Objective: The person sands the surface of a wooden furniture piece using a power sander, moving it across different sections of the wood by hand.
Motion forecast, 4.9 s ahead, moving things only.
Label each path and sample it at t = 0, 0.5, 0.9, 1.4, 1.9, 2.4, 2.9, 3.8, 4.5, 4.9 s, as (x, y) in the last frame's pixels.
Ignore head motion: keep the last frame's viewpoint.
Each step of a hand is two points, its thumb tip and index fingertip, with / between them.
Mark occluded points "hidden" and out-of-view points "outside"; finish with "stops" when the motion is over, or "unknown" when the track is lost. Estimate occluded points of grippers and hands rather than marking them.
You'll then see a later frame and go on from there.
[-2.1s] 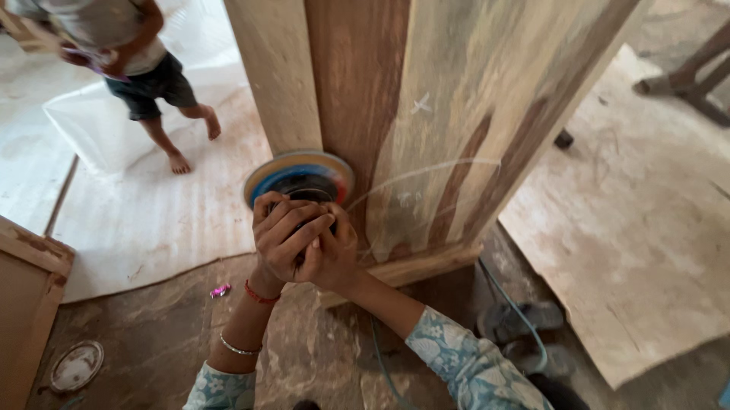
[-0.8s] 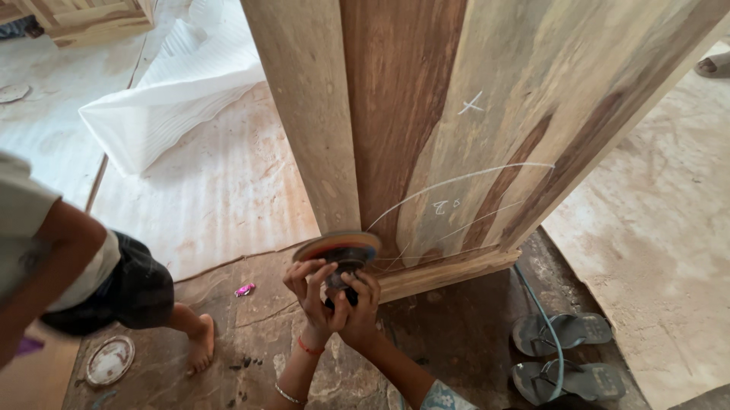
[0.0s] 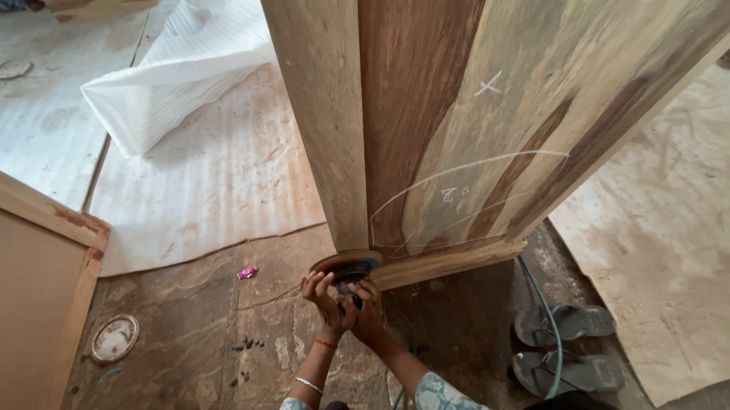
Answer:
power sander with red and blue disc: (346, 274) (346, 278) (344, 257) (349, 216) (346, 138) (340, 167) (332, 211) (329, 207) (337, 235) (339, 240)
left hand: (347, 294)/(329, 274) (345, 299)/(326, 278) (347, 281)/(328, 257) (352, 246)/(331, 217) (340, 158)/(319, 125) (330, 205)/(330, 181) (338, 256)/(343, 239) (337, 251)/(343, 235) (351, 282)/(361, 264) (359, 283)/(367, 267)
right hand: (341, 297)/(346, 297) (344, 308)/(344, 304) (333, 288)/(338, 283) (326, 259)/(332, 248) (320, 164)/(329, 155) (318, 208)/(320, 197) (323, 261)/(346, 236) (331, 251)/(349, 228) (329, 263)/(344, 252) (328, 272)/(344, 258)

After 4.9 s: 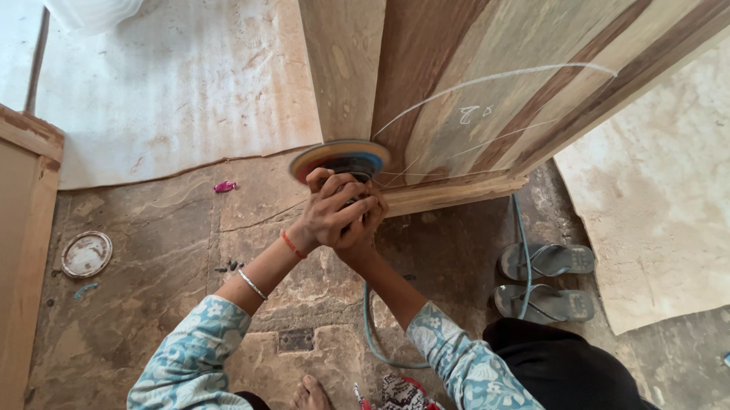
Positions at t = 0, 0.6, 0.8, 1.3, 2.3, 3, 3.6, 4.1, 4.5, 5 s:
power sander with red and blue disc: (342, 171) (343, 178) (348, 177) (346, 186) (347, 194) (346, 207) (344, 198) (360, 130) outside (382, 40)
left hand: (363, 218)/(373, 201) (364, 221)/(373, 206) (367, 220)/(376, 209) (367, 226)/(374, 218) (375, 238)/(383, 226) (370, 247)/(385, 239) (367, 241)/(380, 235) (404, 180)/(406, 182) (389, 63)/(377, 2) (411, 178)/(363, 106)
right hand: (326, 207)/(346, 193) (330, 208)/(335, 194) (350, 205)/(347, 195) (347, 216)/(350, 206) (334, 235)/(346, 216) (346, 235)/(345, 217) (346, 226)/(346, 214) (361, 133)/(375, 133) (363, 61)/outside (364, 112)/(367, 69)

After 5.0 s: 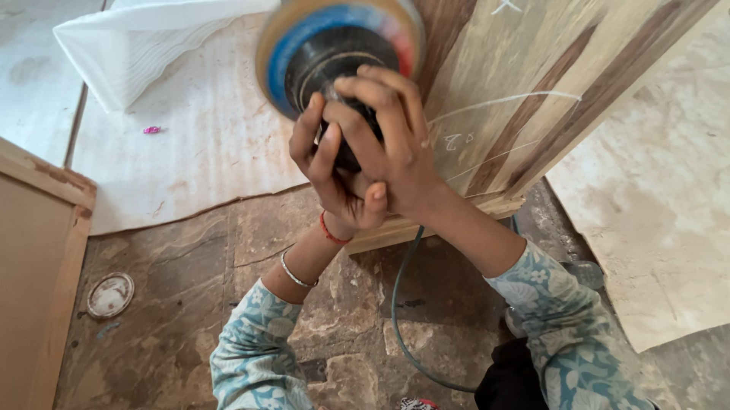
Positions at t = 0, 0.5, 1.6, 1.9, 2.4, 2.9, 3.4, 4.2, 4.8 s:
power sander with red and blue disc: (340, 77) (329, 67) (326, 70) (335, 98) (323, 84) (319, 72) (311, 79) (307, 58) (323, 112)
left hand: (377, 185)/(330, 129) (371, 183)/(318, 124) (366, 175)/(337, 114) (371, 199)/(370, 155) (363, 195)/(365, 144) (364, 188)/(365, 131) (351, 196)/(347, 144) (352, 172)/(345, 117) (361, 204)/(350, 164)
right hand: (334, 134)/(331, 101) (322, 131)/(318, 98) (314, 128)/(310, 88) (323, 153)/(322, 121) (308, 147)/(302, 110) (302, 137)/(299, 97) (297, 146)/(288, 110) (293, 122)/(283, 88) (316, 167)/(302, 142)

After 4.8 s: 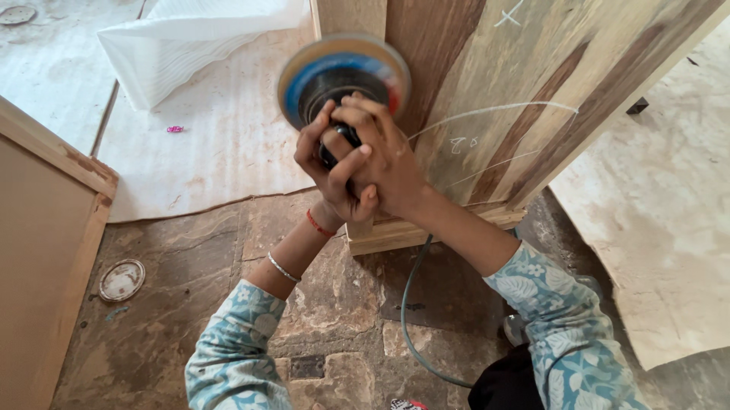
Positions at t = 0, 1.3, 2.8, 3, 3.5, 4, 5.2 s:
power sander with red and blue disc: (343, 100) (343, 97) (343, 84) (348, 111) (346, 143) (337, 87) (350, 195)
left hand: (370, 183)/(364, 147) (367, 187)/(366, 148) (369, 183)/(366, 142) (373, 202)/(373, 168) (373, 219)/(366, 191) (366, 179)/(363, 142) (355, 217)/(349, 218)
right hand: (333, 151)/(323, 125) (327, 149)/(325, 124) (326, 143)/(317, 114) (332, 168)/(327, 145) (335, 195)/(332, 176) (322, 151)/(322, 126) (339, 227)/(337, 218)

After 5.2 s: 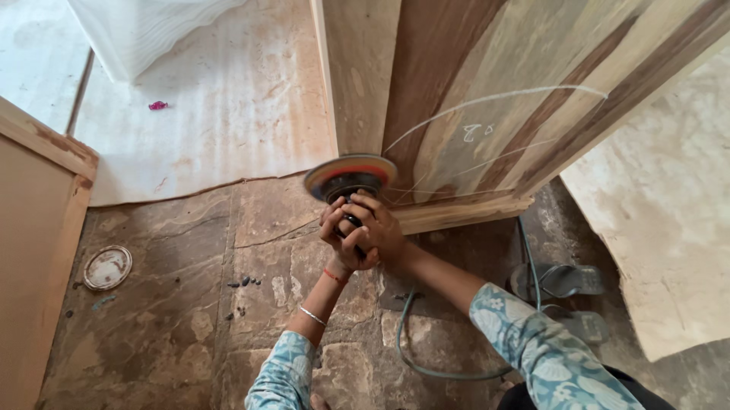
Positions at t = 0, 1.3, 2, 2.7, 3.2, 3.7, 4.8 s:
power sander with red and blue disc: (350, 189) (338, 175) (352, 157) (351, 202) (352, 208) (375, 209) (363, 215)
left hand: (355, 212)/(348, 213) (364, 225)/(335, 202) (386, 213)/(355, 184) (366, 235)/(331, 216) (367, 238)/(334, 221) (394, 239)/(360, 221) (356, 242)/(351, 233)
right hand: (339, 224)/(336, 215) (324, 213)/(321, 203) (339, 198)/(340, 184) (344, 237)/(336, 231) (345, 243)/(339, 236) (369, 245)/(365, 237) (359, 245)/(355, 231)

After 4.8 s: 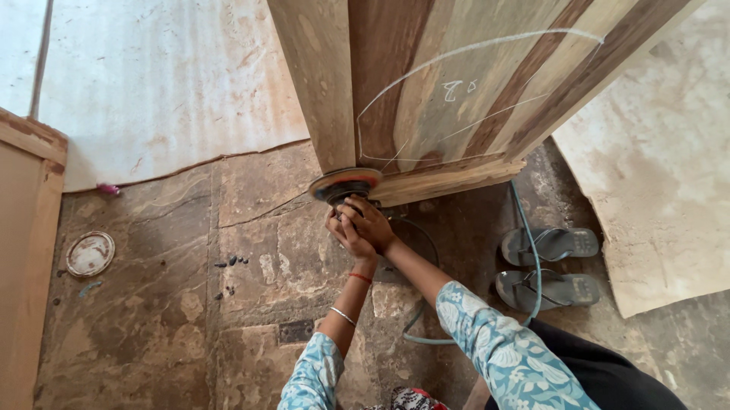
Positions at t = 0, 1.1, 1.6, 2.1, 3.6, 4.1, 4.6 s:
power sander with red and blue disc: (347, 191) (343, 160) (329, 109) outside hidden hidden outside
left hand: (341, 219)/(336, 210) (347, 186)/(312, 173) (339, 154)/(275, 129) (331, 72)/outside unknown
right hand: (343, 222)/(339, 208) (336, 196)/(344, 177) (307, 162)/(309, 149) (266, 59)/(245, 12) unknown

